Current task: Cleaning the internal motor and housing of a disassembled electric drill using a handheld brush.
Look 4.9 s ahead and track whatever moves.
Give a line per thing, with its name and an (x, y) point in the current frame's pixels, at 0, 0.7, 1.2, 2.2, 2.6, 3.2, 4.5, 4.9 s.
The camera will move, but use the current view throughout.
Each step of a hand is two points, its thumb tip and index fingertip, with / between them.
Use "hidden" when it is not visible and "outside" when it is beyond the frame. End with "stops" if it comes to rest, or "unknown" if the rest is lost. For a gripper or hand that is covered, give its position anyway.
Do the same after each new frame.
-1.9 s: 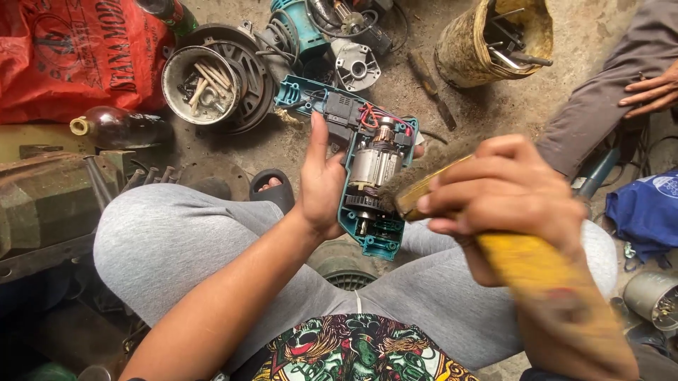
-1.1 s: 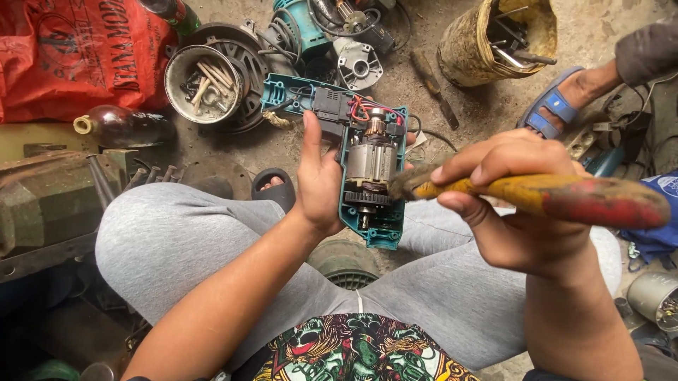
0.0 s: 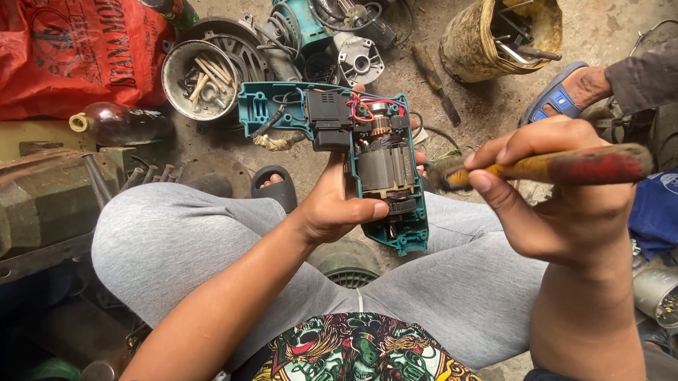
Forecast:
opened teal electric drill: (366, 146) (363, 147) (364, 152) (359, 190) (361, 188) (359, 154) (360, 147) (360, 142)
yellow paintbrush with red tip: (535, 168) (484, 198) (475, 197) (513, 189) (508, 190) (546, 164) (555, 182) (480, 193)
left hand: (378, 212)/(403, 132) (380, 209)/(403, 128) (366, 221)/(369, 96) (392, 266)/(403, 149) (396, 276)/(403, 146) (359, 225)/(390, 125) (365, 210)/(396, 123) (356, 158)/(404, 132)
right hand: (477, 171)/(511, 161) (464, 197)/(453, 179) (461, 204)/(451, 175) (486, 172)/(478, 162) (479, 169)/(472, 157) (503, 145)/(515, 128) (525, 190)/(574, 158) (432, 192)/(442, 177)

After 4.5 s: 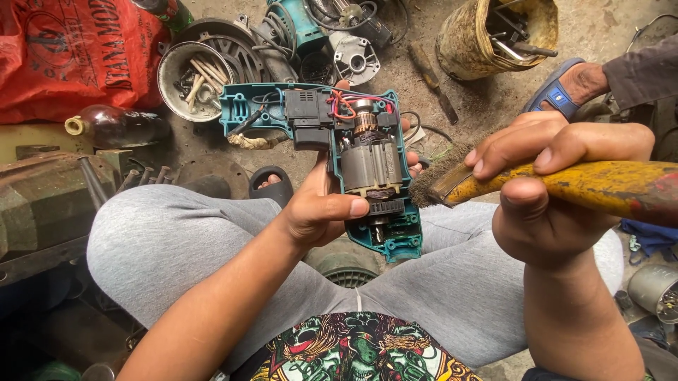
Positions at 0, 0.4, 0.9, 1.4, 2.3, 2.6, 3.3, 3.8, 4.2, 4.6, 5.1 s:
opened teal electric drill: (353, 148) (353, 142) (347, 136) (350, 139) (350, 139) (346, 143) (346, 145) (341, 147) (346, 155) (349, 164) (352, 172)
yellow paintbrush with red tip: (546, 180) (474, 192) (437, 208) (429, 204) (430, 209) (427, 216) (425, 222) (466, 217) (530, 170) (517, 172) (491, 196)
left hand: (359, 211)/(389, 123) (349, 159)/(398, 132) (340, 148)/(387, 129) (354, 152)/(388, 121) (339, 131)/(390, 121) (330, 137)/(352, 86) (330, 139)/(341, 81) (368, 183)/(344, 84) (373, 198)/(359, 87) (377, 213)/(366, 94) (381, 220)/(372, 104)
right hand: (515, 189)/(563, 156) (426, 192)/(436, 177) (402, 194)/(405, 190) (408, 210)/(403, 189) (418, 219)/(403, 189) (396, 210)/(400, 203) (396, 212)/(401, 206) (412, 229)/(415, 207) (460, 144)/(481, 131) (452, 149)/(474, 134) (426, 172)/(440, 161)

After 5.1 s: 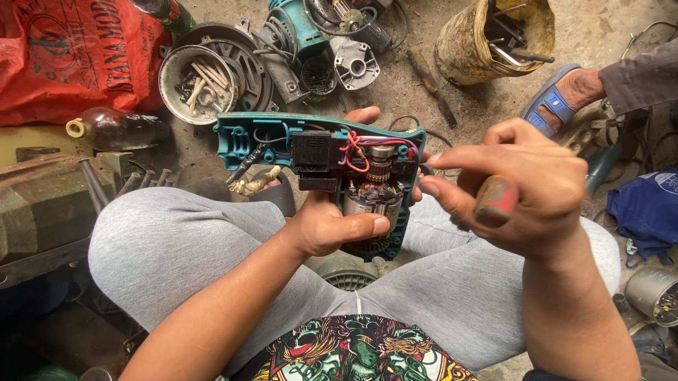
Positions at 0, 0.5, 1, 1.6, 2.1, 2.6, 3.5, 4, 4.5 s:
opened teal electric drill: (352, 176) (353, 180) (351, 179) (358, 168) (364, 165) stops
yellow paintbrush with red tip: (490, 201) (456, 211) (525, 185) (541, 142) (473, 190) (458, 193) (448, 200) (451, 206) (473, 190)
left hand: (381, 224)/(372, 108) (385, 230)/(377, 124) (384, 226)/(373, 111) (392, 203)/(377, 111) (395, 203)/(376, 118) (395, 203)/(379, 118) (395, 202)/(391, 151) (398, 201)/(385, 126) (395, 202)/(400, 170)
right hand: (425, 177)/(439, 166) (421, 201)/(413, 189) (456, 176)/(473, 177) (524, 138)/(579, 123) (439, 176)/(465, 189) (417, 172)/(441, 192) (405, 201)/(428, 188) (405, 209)/(428, 193) (425, 178)/(454, 195)

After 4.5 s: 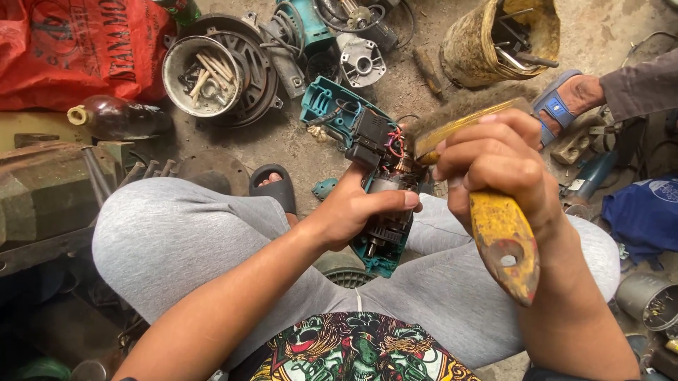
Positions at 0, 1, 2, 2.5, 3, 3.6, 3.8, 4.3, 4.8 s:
yellow paintbrush with red tip: (487, 190) (542, 133) (541, 133) (517, 132) (488, 156) (527, 126) (524, 126) (468, 177) (498, 190)
left hand: (406, 200)/(410, 169) (406, 197)/(416, 178) (390, 188)/(409, 172) (392, 192)/(406, 180) (397, 198)/(404, 185) (391, 187)/(397, 180) (384, 185)/(399, 159) (381, 182)/(402, 155) (378, 174)/(413, 186)
right hand: (438, 178)/(468, 195) (518, 124)/(579, 111) (510, 126)/(568, 117) (478, 147)/(513, 117) (463, 156)/(494, 142) (487, 128)/(534, 102) (476, 131)/(526, 106) (427, 180)/(471, 162) (451, 164)/(489, 173)

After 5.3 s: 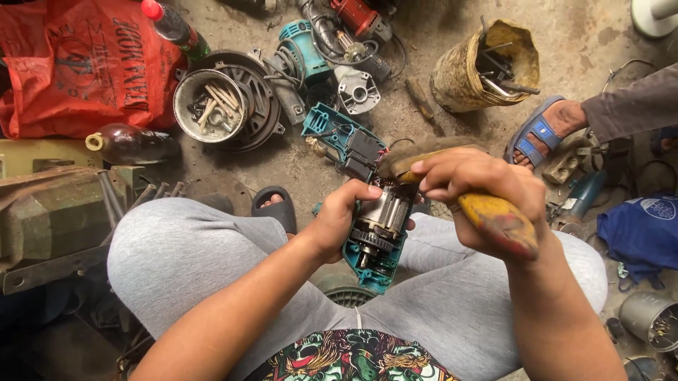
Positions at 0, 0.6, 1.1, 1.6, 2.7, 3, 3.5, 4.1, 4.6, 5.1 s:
opened teal electric drill: (374, 186) (374, 183) (374, 186) (375, 191) (375, 198) (379, 197) (379, 197) (391, 198) (393, 198) (408, 192)
yellow paintbrush with red tip: (468, 201) (512, 180) (539, 163) (535, 166) (522, 219) (516, 203) (549, 162) (573, 179) (524, 207) (473, 192)
left hand: (369, 190)/(413, 194) (364, 182)/(410, 188) (363, 188)/(412, 190) (369, 207)/(402, 150) (377, 225)/(403, 153) (383, 225)/(401, 151) (380, 226)/(404, 152) (408, 235)/(408, 225) (422, 239)/(407, 206) (431, 234)/(419, 205)
right hand: (435, 196)/(447, 193) (464, 179)/(513, 165) (508, 159)/(566, 149) (491, 157)/(548, 149) (474, 207)/(510, 214) (470, 184)/(506, 193) (503, 153)/(567, 151) (542, 187)/(603, 166) (475, 197)/(528, 197) (438, 180)/(465, 192)

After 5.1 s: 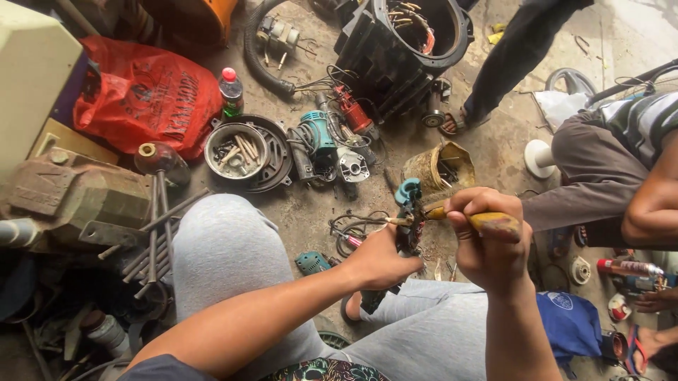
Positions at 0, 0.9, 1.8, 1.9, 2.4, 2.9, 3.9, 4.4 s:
yellow paintbrush with red tip: (471, 217) (467, 200) (473, 205) (477, 205) (491, 205) (466, 209) (465, 206) (511, 211)
left hand: (426, 265)/(412, 248) (414, 264)/(405, 250) (411, 259)/(400, 240) (420, 261)/(400, 243) (416, 259)/(400, 240) (422, 268)/(412, 250) (414, 267)/(398, 245) (418, 270)/(400, 248)
right hand: (449, 207)/(466, 216) (444, 220)/(470, 180) (455, 218)/(477, 196) (458, 220)/(483, 198) (457, 213)/(481, 190) (461, 212)/(470, 198) (447, 218)/(462, 206) (478, 220)/(496, 197)

